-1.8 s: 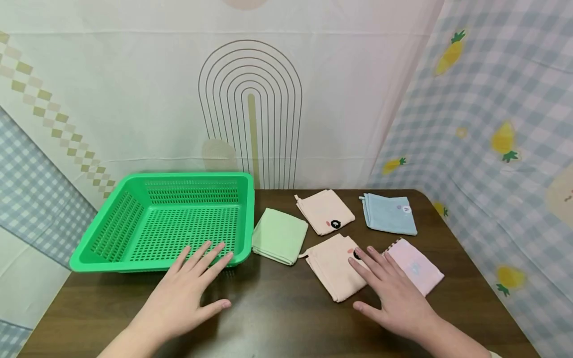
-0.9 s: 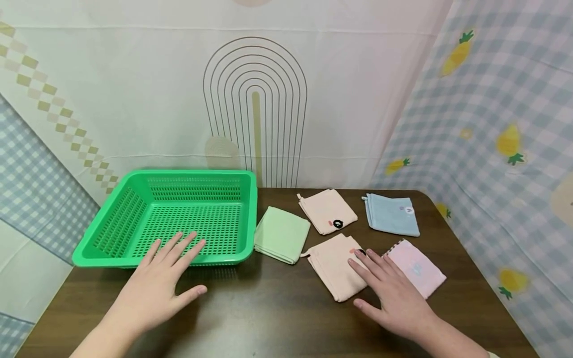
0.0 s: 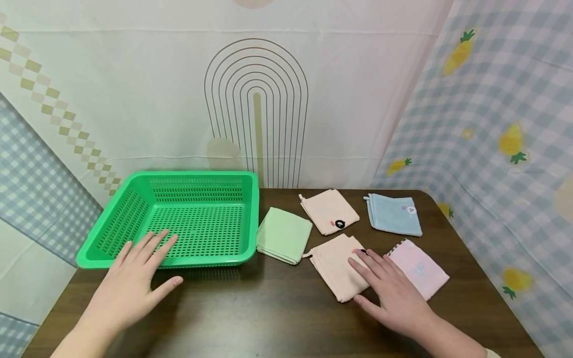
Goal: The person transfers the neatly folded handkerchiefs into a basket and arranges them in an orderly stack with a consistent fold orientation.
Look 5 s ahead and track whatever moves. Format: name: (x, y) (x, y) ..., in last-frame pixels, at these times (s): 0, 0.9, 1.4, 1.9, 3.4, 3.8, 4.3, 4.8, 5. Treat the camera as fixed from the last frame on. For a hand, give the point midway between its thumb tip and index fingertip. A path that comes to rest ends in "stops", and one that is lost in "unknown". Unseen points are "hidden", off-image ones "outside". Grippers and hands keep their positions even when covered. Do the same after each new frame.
left hand: (183, 256) (169, 249) (156, 242) (150, 240) (147, 235) unknown
right hand: (352, 278) (354, 274) (356, 271) (356, 269) (356, 264) (358, 263) (359, 261) (356, 256) (356, 256)

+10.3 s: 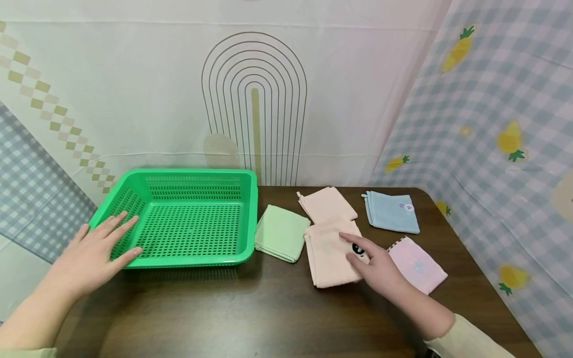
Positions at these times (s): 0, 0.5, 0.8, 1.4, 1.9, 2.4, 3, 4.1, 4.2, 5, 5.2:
peach folded handkerchief with black emblem: (335, 253) (332, 248) (329, 243) (322, 234) (315, 227) (303, 219) (290, 215) (272, 213) (270, 213) (256, 214) (253, 213)
right hand: (344, 243) (341, 237) (339, 233) (335, 224) (329, 218) (319, 212) (307, 209) (288, 206) (287, 206) (272, 207) (268, 207)

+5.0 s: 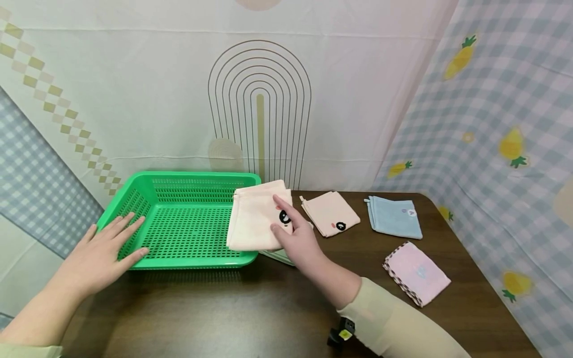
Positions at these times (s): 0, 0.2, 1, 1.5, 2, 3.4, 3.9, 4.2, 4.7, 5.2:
peach folded handkerchief with black emblem: (260, 217) (256, 216) (244, 216) (239, 215) (234, 215) (215, 212) (208, 210) (206, 213) (206, 218) (207, 224)
right hand: (275, 210) (272, 210) (256, 209) (250, 208) (242, 207) (222, 204) (216, 203) (212, 205) (213, 211) (218, 215)

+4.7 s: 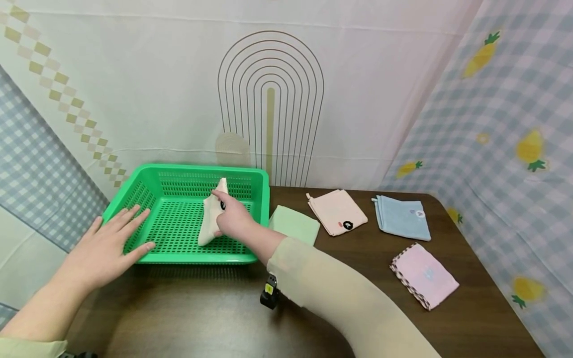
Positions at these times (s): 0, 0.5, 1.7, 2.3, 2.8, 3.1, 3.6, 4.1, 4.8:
peach folded handkerchief with black emblem: (212, 214) (214, 220) (216, 223) (221, 224) stops

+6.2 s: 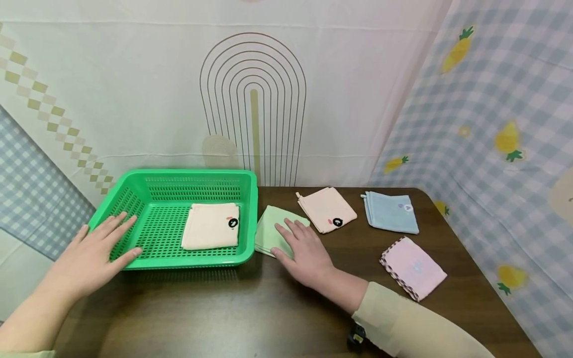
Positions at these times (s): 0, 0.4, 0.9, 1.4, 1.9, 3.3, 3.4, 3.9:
right hand: (276, 236) (279, 233) (280, 227) (280, 225) (276, 223) (279, 221) stops

